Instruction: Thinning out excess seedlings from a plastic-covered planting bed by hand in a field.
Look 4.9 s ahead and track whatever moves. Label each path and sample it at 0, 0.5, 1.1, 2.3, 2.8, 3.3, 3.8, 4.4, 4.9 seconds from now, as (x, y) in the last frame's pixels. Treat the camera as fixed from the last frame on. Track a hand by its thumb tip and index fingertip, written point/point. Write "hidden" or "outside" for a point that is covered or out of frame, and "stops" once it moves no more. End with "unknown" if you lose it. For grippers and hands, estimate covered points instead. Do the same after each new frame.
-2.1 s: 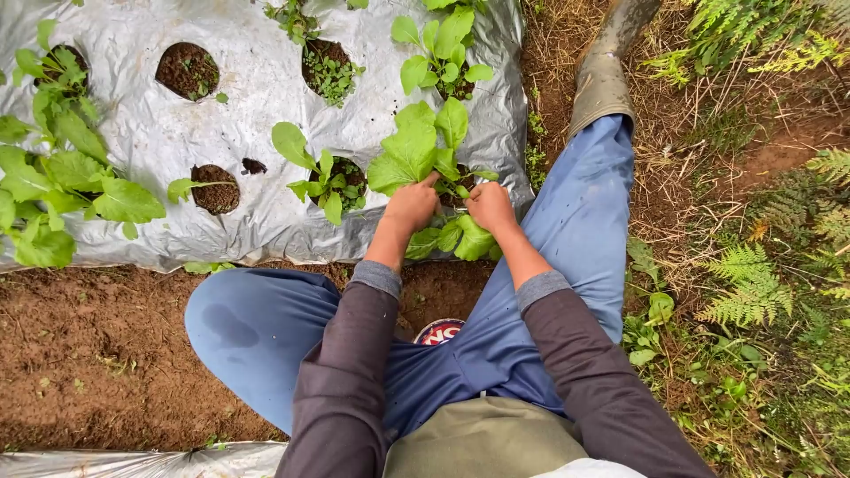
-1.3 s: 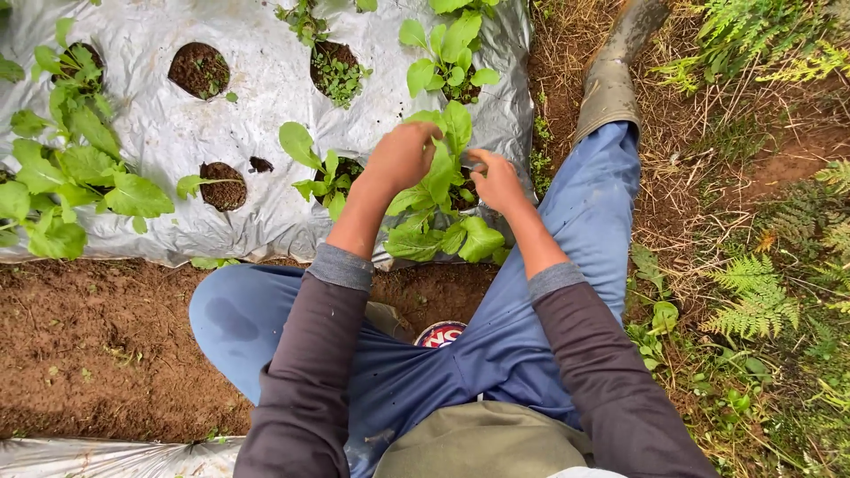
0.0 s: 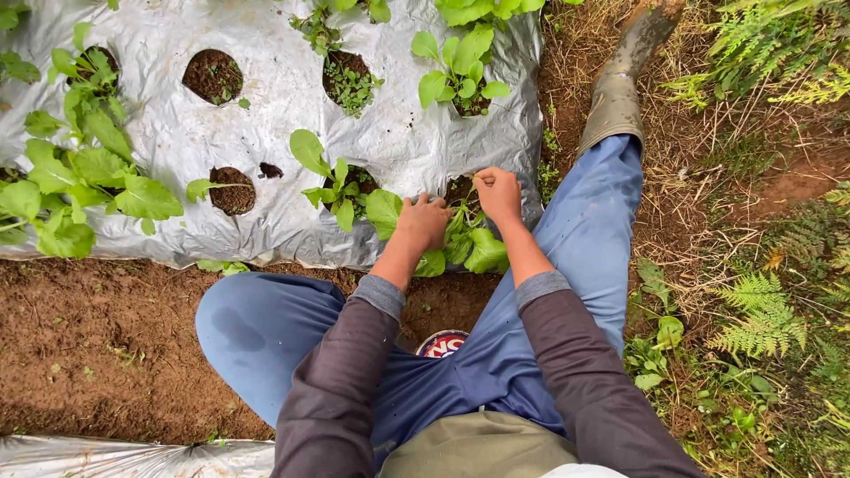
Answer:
left hand: (444, 242)/(446, 216) (443, 234)/(452, 219) (441, 230)/(454, 223) (439, 235)/(456, 220) (440, 240)/(452, 218) (441, 241)/(452, 215) (442, 239)/(452, 214) (443, 239)/(452, 213) (464, 182)/(449, 166)
right hand: (475, 180)/(476, 177) (465, 196)/(463, 190) (474, 198)/(467, 196) (489, 178)/(487, 172) (453, 188)/(460, 178) (459, 186)/(459, 183) (449, 183)/(462, 181) (463, 183)/(464, 182) (509, 151)/(508, 158)

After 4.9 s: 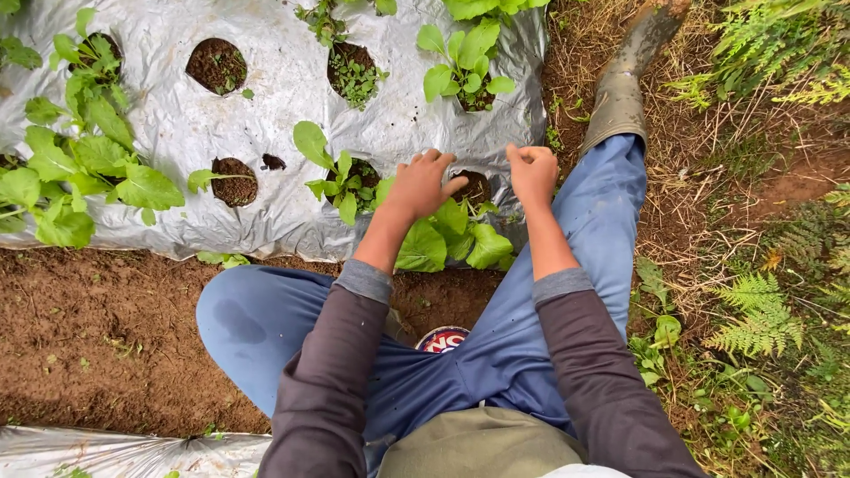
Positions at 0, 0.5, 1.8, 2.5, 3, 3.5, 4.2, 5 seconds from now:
left hand: (468, 178)/(453, 161) (397, 136)/(393, 115) (467, 184)/(460, 171) (472, 185)/(469, 171) (476, 188)/(472, 175) (475, 185)/(471, 173) (471, 188)/(469, 173) (470, 194)/(472, 172)
right hand: (513, 147)/(512, 154) (462, 221)/(453, 204) (480, 206)/(491, 198) (455, 201)/(455, 205) (459, 196)/(450, 199) (459, 197)/(455, 198) (447, 202)/(451, 199) (453, 200)/(449, 203)

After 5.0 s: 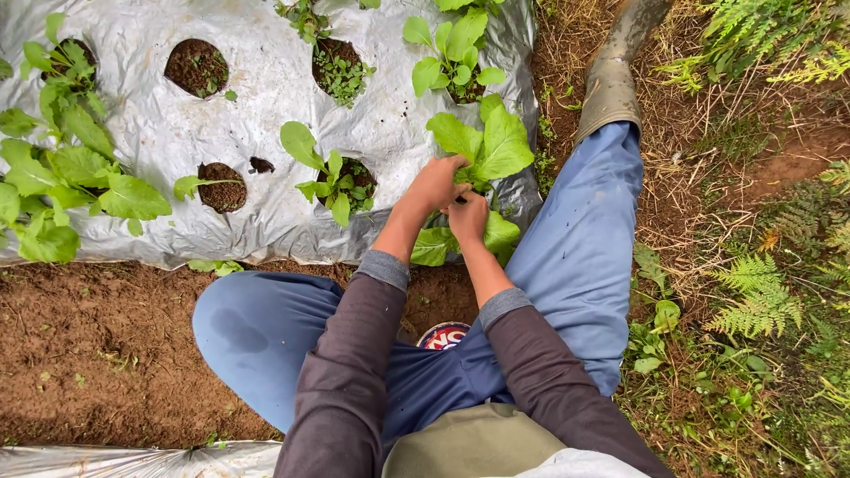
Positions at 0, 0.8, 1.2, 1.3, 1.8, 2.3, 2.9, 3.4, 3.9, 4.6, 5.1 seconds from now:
thin pale green seedling: hidden (566, 78) (557, 94) stops
left hand: (467, 190)/(468, 167) (459, 166)/(452, 163) (423, 155)/(417, 142) (394, 142)/(388, 128) (340, 151)/(333, 137) (347, 148)/(341, 128) (360, 204)/(359, 199) (331, 236)/(354, 209) (333, 207)/(347, 187) (321, 210)/(338, 186) (323, 209)/(339, 184)
right hand: (450, 195)/(445, 199) (576, 97)/(593, 64) (489, 191)/(481, 189) (472, 231)/(480, 211) (515, 197)/(518, 192) (548, 159)/(539, 154) (382, 190)/(382, 189) (379, 206)/(375, 195) (369, 196)/(371, 191) (362, 183)/(362, 177) (349, 196)/(343, 194)

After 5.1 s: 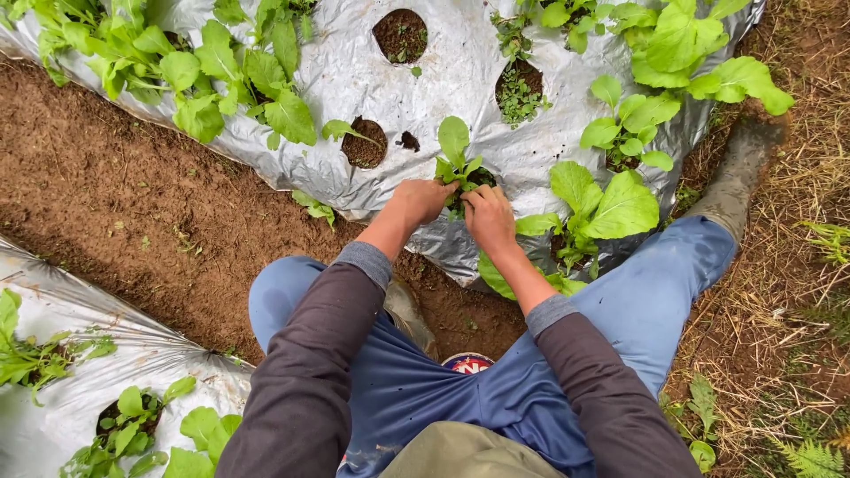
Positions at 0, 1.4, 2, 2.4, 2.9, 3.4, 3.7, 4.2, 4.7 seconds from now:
bunch of tiny green seedlings: (460, 204) (460, 204) (460, 204) (460, 204) (460, 204) (460, 204) (474, 196) (458, 205) (486, 186)
right hand: (467, 202)/(463, 198) (469, 212)/(464, 203) (473, 206)/(467, 198) (474, 199)/(470, 192) (479, 212)/(472, 203) (472, 217)/(469, 213) (478, 200)/(476, 189) (458, 216)/(455, 204) (486, 195)/(488, 186)

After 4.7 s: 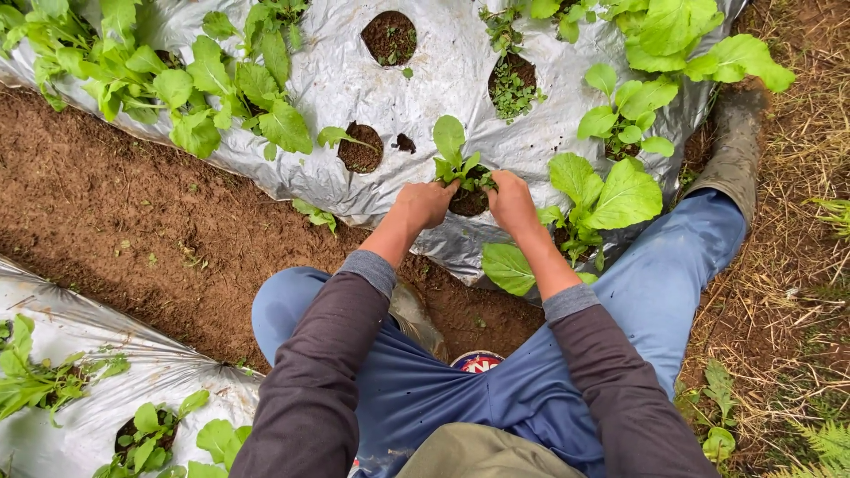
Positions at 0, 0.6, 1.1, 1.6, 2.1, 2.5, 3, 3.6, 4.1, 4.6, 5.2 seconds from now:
bunch of tiny green seedlings: (486, 182) (490, 193) (484, 200) (484, 198) (490, 185) (477, 202) stops
right hand: (486, 191)/(488, 182) (492, 203)/(480, 192) (486, 212)/(489, 204) (488, 205)/(488, 198) (482, 191)/(486, 183) (485, 184)/(476, 181) (492, 183)/(493, 167) (484, 175)/(486, 173) (499, 183)/(498, 175) (487, 180)/(488, 184) (489, 196)/(479, 193)

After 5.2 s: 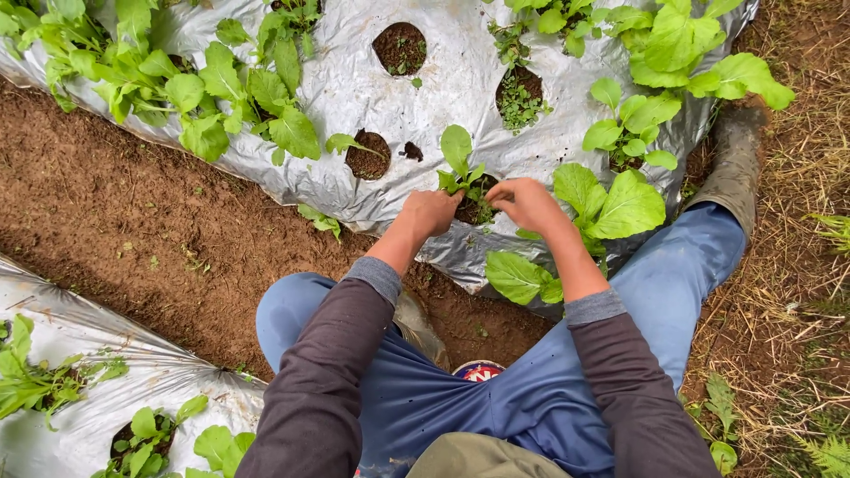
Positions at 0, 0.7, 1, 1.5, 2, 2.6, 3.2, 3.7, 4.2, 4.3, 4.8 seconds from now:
bunch of tiny green seedlings: (485, 208) (485, 207) (485, 207) (485, 209) (486, 205) (464, 213) (488, 216) (445, 332) stops
left hand: (443, 214)/(462, 198) (444, 215)/(462, 198) (443, 214)/(462, 195) (444, 214)/(463, 196) (444, 213)/(461, 195) (445, 214)/(462, 194) (445, 212)/(462, 195) (445, 215)/(462, 196) (444, 216)/(461, 198) (443, 217)/(460, 200) (472, 163)/(480, 136)
right hand: (494, 205)/(484, 202) (499, 202)/(501, 191) (500, 194)/(500, 192) (497, 203)/(490, 198) (494, 206)/(487, 196) (462, 216)/(468, 202) (487, 224)/(481, 212) (466, 232)/(466, 221) (467, 244)/(468, 240) (463, 255)/(467, 242) (498, 312)/(489, 299)

